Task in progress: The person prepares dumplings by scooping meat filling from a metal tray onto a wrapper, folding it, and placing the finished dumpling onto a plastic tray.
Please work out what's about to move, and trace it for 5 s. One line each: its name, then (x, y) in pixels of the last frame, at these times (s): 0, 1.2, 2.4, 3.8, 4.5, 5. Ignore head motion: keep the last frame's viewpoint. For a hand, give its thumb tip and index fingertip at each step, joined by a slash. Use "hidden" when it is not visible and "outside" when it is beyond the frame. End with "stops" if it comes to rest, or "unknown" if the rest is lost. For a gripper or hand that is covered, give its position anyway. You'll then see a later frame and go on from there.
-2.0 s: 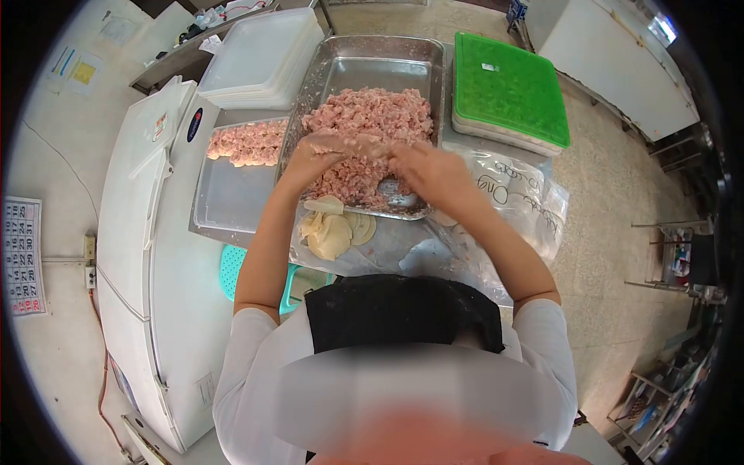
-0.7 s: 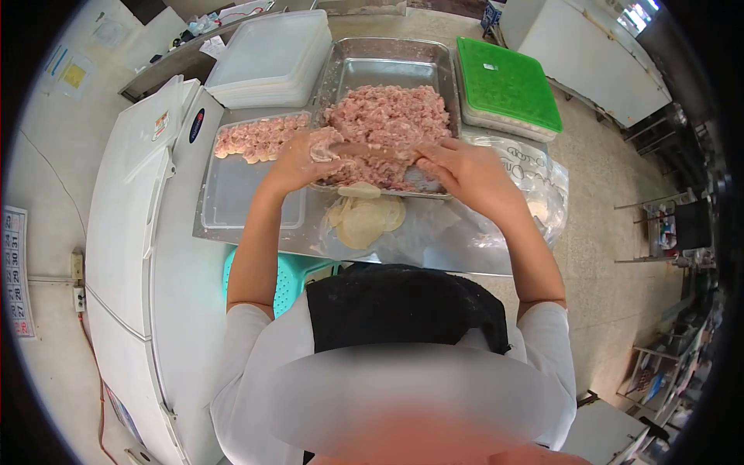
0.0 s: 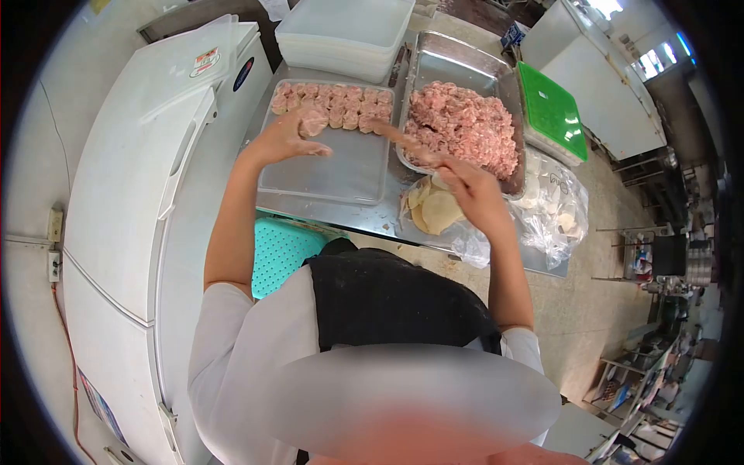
flat filling spatula: (409, 144) (522, 171) (475, 175) (531, 146) (514, 141) (508, 157)
dumpling wrapper with meat filling: hidden (459, 180) (418, 155) (498, 130) (465, 127) (483, 139)
left hand: (326, 148)/(318, 118) (450, 190)/(459, 169) (421, 135)/(420, 136) (515, 129)/(503, 107) (484, 135)/(475, 123) (501, 153)/(499, 132)
right hand: (440, 180)/(438, 166) (535, 170)/(535, 174) (486, 178)/(485, 183) (553, 159)/(543, 157) (530, 156)/(527, 146) (529, 167)/(520, 158)

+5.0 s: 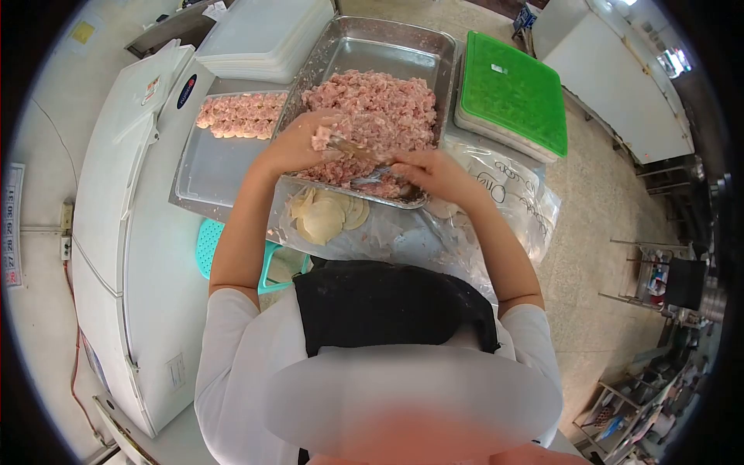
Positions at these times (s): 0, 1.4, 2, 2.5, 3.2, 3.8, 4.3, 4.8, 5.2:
flat filling spatula: (367, 156) (199, 161) (315, 196) (336, 188) (410, 182) (407, 187) (350, 146) (340, 139) (345, 142)
dumpling wrapper with meat filling: (327, 138) (221, 137) (214, 132) (221, 128) stops
dumpling wrapper with meat filling: hidden hidden hidden hidden (316, 215) (330, 209) (294, 160) (289, 116) (306, 124)
left hand: (343, 154)/(348, 127) (203, 166)/(209, 127) (206, 137)/(195, 123) (212, 146)/(207, 131) (316, 148)/(322, 138) (325, 223)/(323, 211) (291, 156)/(304, 143) (258, 95)/(303, 86) (278, 98)/(316, 93)
right hand: (401, 168)/(396, 155) (213, 180)/(223, 164) (316, 233)/(320, 224) (342, 227)/(345, 218) (437, 214)/(441, 206) (438, 192)/(446, 195) (365, 172)/(366, 178) (370, 169)/(373, 162) (387, 166)/(387, 153)

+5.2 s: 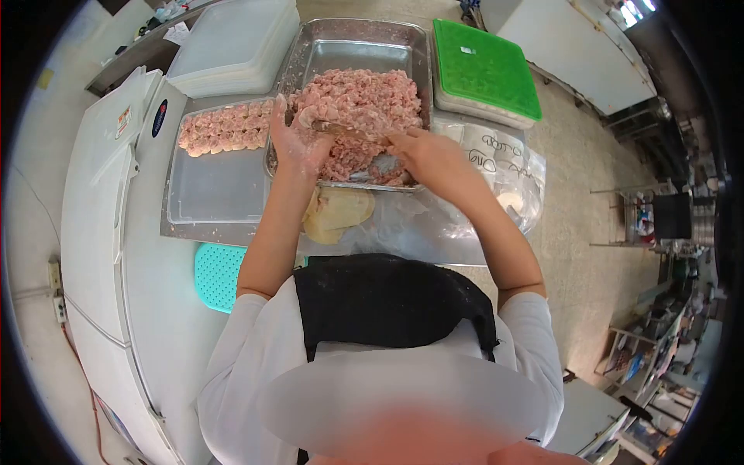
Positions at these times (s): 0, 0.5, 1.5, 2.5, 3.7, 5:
flat filling spatula: (355, 134) (378, 144) (308, 155) (330, 183) (414, 148) (412, 159)
dumpling wrapper with meat filling: (312, 122) (349, 135) (274, 146) (177, 152) (181, 163) (181, 163)
left hand: (278, 100)/(314, 92) (360, 152)/(363, 119) (288, 166)/(286, 136) (183, 159)/(175, 141) (174, 195)/(164, 179) (314, 154)/(322, 139)
right hand: (400, 150)/(396, 139) (419, 164)/(410, 148) (352, 174)/(354, 156) (337, 219)/(338, 209) (426, 145)/(440, 154) (439, 168)/(443, 171)

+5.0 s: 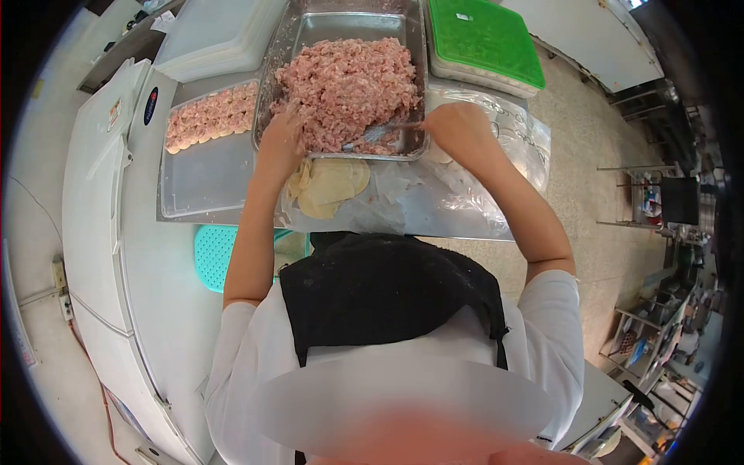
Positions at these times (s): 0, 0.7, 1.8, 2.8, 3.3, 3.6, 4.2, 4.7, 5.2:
flat filling spatula: (405, 126) (369, 150) (334, 108) (343, 102) (352, 96) (361, 95) (265, 135) (324, 148) (363, 163)
dumpling wrapper with meat filling: (331, 180) (315, 176) (289, 93) (304, 94) (311, 100) (305, 108) (231, 136) (211, 154) (245, 137)
left hand: (301, 126)/(309, 110) (308, 177)/(314, 170) (236, 99)/(276, 73) (324, 115)/(332, 67) (331, 112)/(312, 87) (328, 120)/(312, 83) (247, 157)/(244, 119) (216, 163)/(208, 141) (251, 141)/(245, 125)
right hand: (434, 135)/(439, 137) (387, 148)/(399, 157) (364, 124)/(360, 114) (388, 125)/(382, 114) (391, 112)/(382, 98) (407, 113)/(399, 104) (310, 154)/(305, 131) (346, 198)/(347, 187) (378, 202)/(380, 192)

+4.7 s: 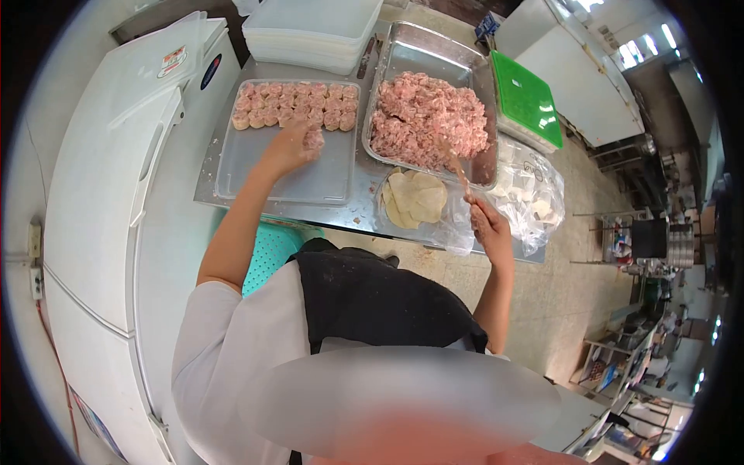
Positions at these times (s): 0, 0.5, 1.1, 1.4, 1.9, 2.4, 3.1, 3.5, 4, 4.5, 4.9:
flat filling spatula: (456, 166) (476, 185) (477, 182) (479, 173) (498, 173) (453, 155) (462, 140) (481, 136) (505, 137) (473, 134) (464, 150)
dumpling wrapper with meat filling: (313, 139) (344, 135) stops
dumpling wrapper with meat filling: hidden (430, 194) (446, 195) (437, 191) (442, 181) (397, 167) (431, 115) (451, 123) (470, 123) (439, 123) (437, 138)
left hand: (317, 150)/(311, 126) (349, 141)/(346, 123) (444, 208)/(451, 199) (433, 201)/(433, 193) (433, 170)/(432, 172) (391, 158)/(394, 151) (400, 93)/(423, 94) (427, 96)/(445, 100) (476, 139)/(472, 112) (451, 136)/(440, 117) (445, 157)/(443, 133)
right hand: (472, 209)/(466, 200) (488, 215)/(483, 209) (498, 189)/(498, 190) (491, 182)/(491, 183) (514, 170)/(516, 172) (460, 158)/(466, 160) (480, 156)/(474, 147) (506, 160)/(504, 153) (525, 153)/(512, 146) (495, 149)/(489, 140) (498, 170)/(490, 157)

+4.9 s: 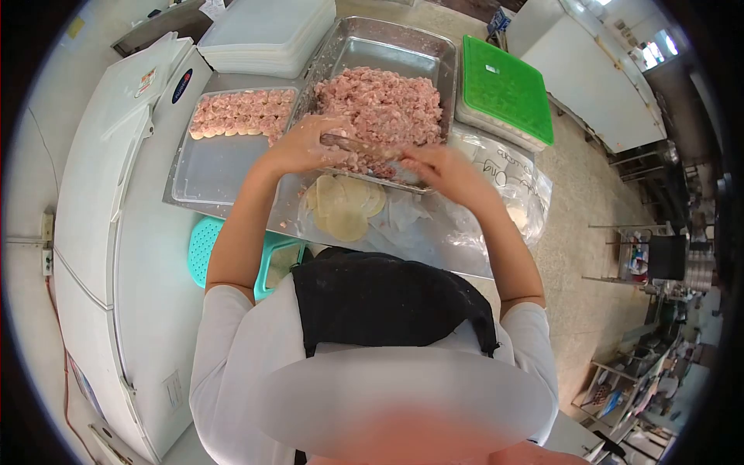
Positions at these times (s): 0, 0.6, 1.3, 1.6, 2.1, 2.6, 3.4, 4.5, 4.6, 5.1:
flat filling spatula: (363, 148) (278, 146) (384, 179) (384, 156) (368, 155) (361, 159) (366, 118) (424, 120) (415, 127) (396, 142)
dumpling wrapper with meat filling: (334, 137) (233, 140) (267, 138) stops
dumpling wrapper with meat filling: hidden hidden hidden (336, 199) (333, 195) (328, 185) (333, 97) (375, 113) (381, 119) (366, 134)
left hand: (342, 158)/(345, 130) (237, 160)/(236, 127) (271, 144)/(261, 115) (300, 194)/(298, 181) (321, 200)/(323, 198) (326, 197)/(325, 184) (299, 79)/(332, 72) (391, 123)/(389, 82) (399, 137)/(398, 107) (379, 144)/(377, 121)
right hand: (408, 168)/(403, 153) (303, 170)/(312, 155) (393, 215)/(395, 207) (415, 159)/(426, 164) (385, 158)/(396, 163) (372, 161)/(383, 166) (370, 131)/(370, 123) (456, 143)/(444, 141) (447, 145)/(437, 138) (434, 150)/(424, 140)

